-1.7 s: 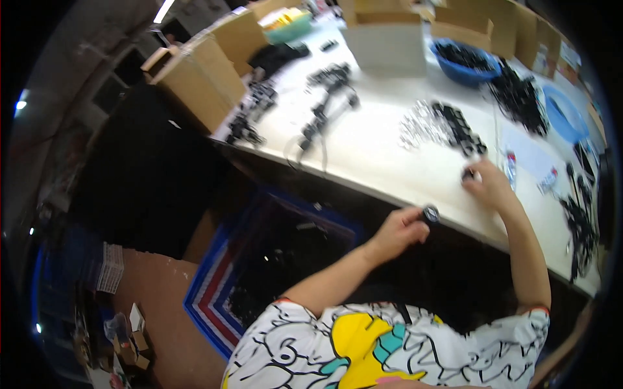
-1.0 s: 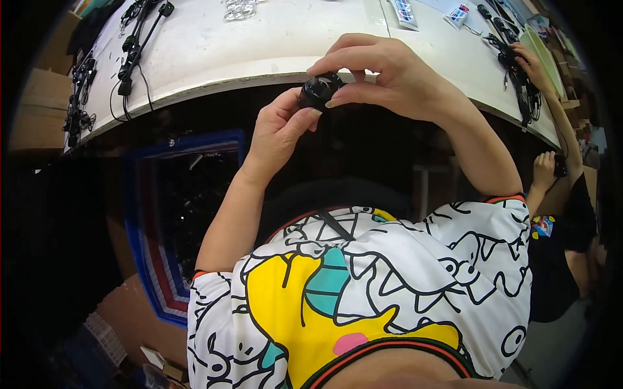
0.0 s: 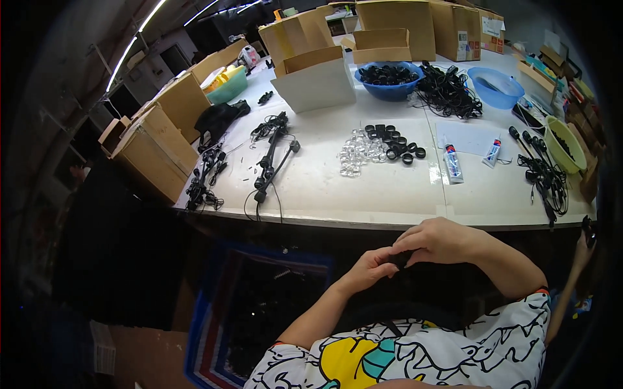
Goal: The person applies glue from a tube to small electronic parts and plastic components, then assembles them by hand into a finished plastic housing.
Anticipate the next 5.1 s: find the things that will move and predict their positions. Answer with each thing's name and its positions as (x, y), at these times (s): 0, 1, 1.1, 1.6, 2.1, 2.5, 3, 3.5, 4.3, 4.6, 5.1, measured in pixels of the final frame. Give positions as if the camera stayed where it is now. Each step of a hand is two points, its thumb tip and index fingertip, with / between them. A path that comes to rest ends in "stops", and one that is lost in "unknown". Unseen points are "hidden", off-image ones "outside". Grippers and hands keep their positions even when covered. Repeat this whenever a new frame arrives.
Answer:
black gooseneck lamp with cable: (399, 260) (407, 258) (406, 254) (406, 258) (418, 256) (422, 256) (420, 245) (384, 266) (404, 253) (390, 248) (387, 248)
black plastic ring cap: (404, 257) (410, 255) (409, 251) (410, 256) hidden hidden hidden (408, 245) (409, 251) (396, 246) (392, 245)
left hand: (396, 266)/(404, 257) (402, 272)/(407, 264) (403, 267)/(408, 259) (402, 267)/(408, 260) (399, 262)/(400, 261) (401, 260)/(398, 262) (412, 251)/(410, 254) (403, 265)/(404, 261) (400, 267)/(405, 256) (393, 265)/(395, 254) (390, 256)/(392, 248)
right hand: (408, 266)/(396, 250) (417, 272)/(411, 251) (415, 267)/(411, 246) (410, 271)/(412, 252) (410, 268)/(412, 254) (405, 270)/(416, 250) (412, 262)/(425, 245) (412, 255)/(403, 235) (410, 263)/(411, 243) (400, 260)/(399, 238) (393, 257)/(396, 240)

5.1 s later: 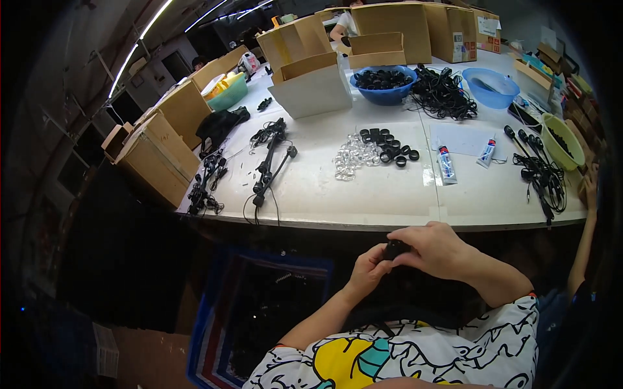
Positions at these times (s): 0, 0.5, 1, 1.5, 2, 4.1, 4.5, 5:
black gooseneck lamp with cable: (392, 251) (328, 218) (482, 169) (539, 148) (523, 152) stops
black plastic ring cap: (397, 247) (314, 210) hidden hidden hidden hidden hidden hidden
black gooseneck lamp with wired LED chip: (259, 188) (259, 188) (259, 188) (259, 188) (263, 182) (257, 195) (308, 210) (331, 231)
left hand: (394, 260)/(396, 252) (309, 226)/(336, 213) (344, 226)/(358, 210) (344, 234)/(349, 224) (271, 193)/(262, 192) (261, 178)/(274, 186) (276, 185)/(289, 181) (301, 242)/(321, 223)
right hand: (398, 261)/(402, 243) (386, 281)/(389, 276) (535, 32)/(527, 26) (551, 150)/(551, 145) (425, 167)/(418, 159) (392, 186)/(384, 156) (398, 246)/(397, 236) (381, 281)/(380, 270)

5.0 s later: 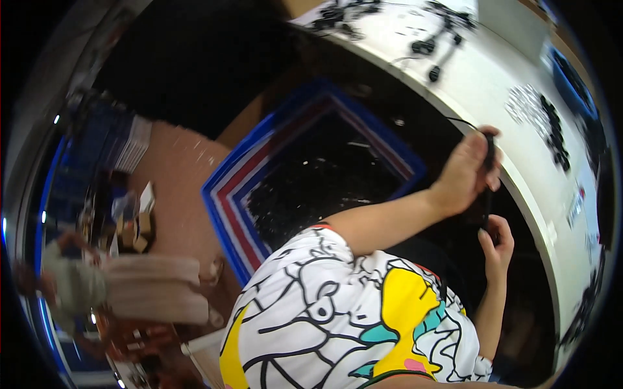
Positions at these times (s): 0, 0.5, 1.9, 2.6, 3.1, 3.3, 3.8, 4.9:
black gooseneck lamp with wired LED chip: (488, 148) (485, 164) (475, 135) (382, 31) (513, 228) (509, 244) (494, 248) (496, 252)
left hand: (476, 134)/(495, 133) (486, 170)/(500, 173) (511, 155)/(522, 134) (413, 21)/(436, 13) (514, 241)/(523, 227) (509, 255)/(519, 239) (497, 234)/(501, 230) (506, 230)/(498, 238)
right hand: (481, 233)/(485, 222) (478, 240)/(489, 212) (461, 249)/(460, 242) (452, 259)/(449, 254) (539, 234)/(541, 221) (520, 237)/(521, 234) (502, 242)/(502, 238) (504, 260)/(500, 263)

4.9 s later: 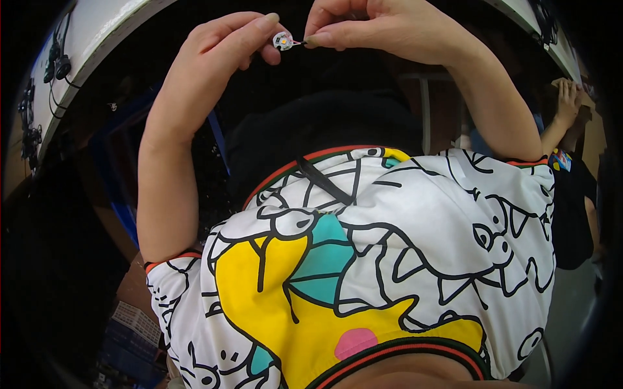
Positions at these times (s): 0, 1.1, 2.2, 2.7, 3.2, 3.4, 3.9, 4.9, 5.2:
black gooseneck lamp with wired LED chip: (304, 43) (344, 10) (363, 29) (351, 18) (361, 22) (338, 23) (330, 35) (340, 42) (342, 40)
left hand: (262, 17)/(281, 29) (330, 42)/(337, 36) (350, 37)/(357, 30) (341, 27)/(344, 27) (340, 32)/(347, 38) (316, 22)/(328, 30) (311, 36)/(313, 37) (323, 41)/(317, 41) (327, 35)/(328, 37)
right hand: (323, 39)/(328, 46) (355, 29)/(352, 19) (384, 26)/(385, 18) (372, 9)/(381, 9) (367, 5)/outside (348, 27)/(341, 27) (342, 35)/(329, 32) (361, 43)/(364, 46) (356, 36)/(355, 45)

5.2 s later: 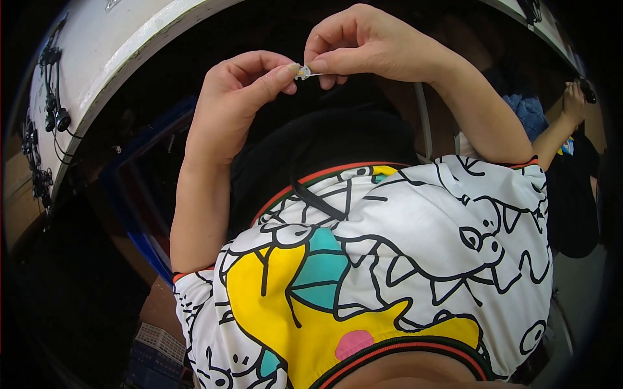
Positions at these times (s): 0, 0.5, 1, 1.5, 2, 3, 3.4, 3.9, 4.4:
black gooseneck lamp with wired LED chip: (308, 71) (301, 57) (289, 49) (283, 52) (280, 50) (323, 67) (226, 61) (193, 49) (208, 24)
left hand: (293, 70)/(296, 69) (295, 68)/(296, 62) (276, 54)/(283, 55) (268, 57)/(279, 56) (263, 57)/(273, 54) (313, 94)/(283, 37) (244, 67)/(254, 37) (232, 31)/(224, 35) (255, 14)/(245, 1)
right hand: (318, 66)/(321, 74) (316, 51)/(303, 45) (313, 58)/(306, 45) (305, 59)/(297, 49) (290, 58)/(286, 50) (298, 26)/(293, 29) (302, 79)/(292, 73) unknown

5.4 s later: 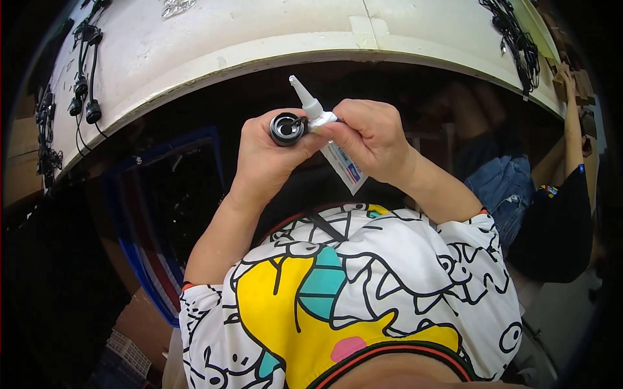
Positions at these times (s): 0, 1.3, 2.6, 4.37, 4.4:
black gooseneck lamp with wired LED chip: (286, 128) (277, 122) (261, 126) (278, 122) (274, 119)
large white glue tube: (336, 151) (376, 161) outside hidden hidden
left hand: (327, 137)/(322, 127) (314, 140)/(309, 117) (279, 152)/(281, 115) (288, 147)/(287, 97) (286, 145)/(287, 102)
right hand: (324, 130)/(340, 130) (334, 102)/(352, 147) outside (300, 147)/(294, 143) (301, 145)/(294, 139)

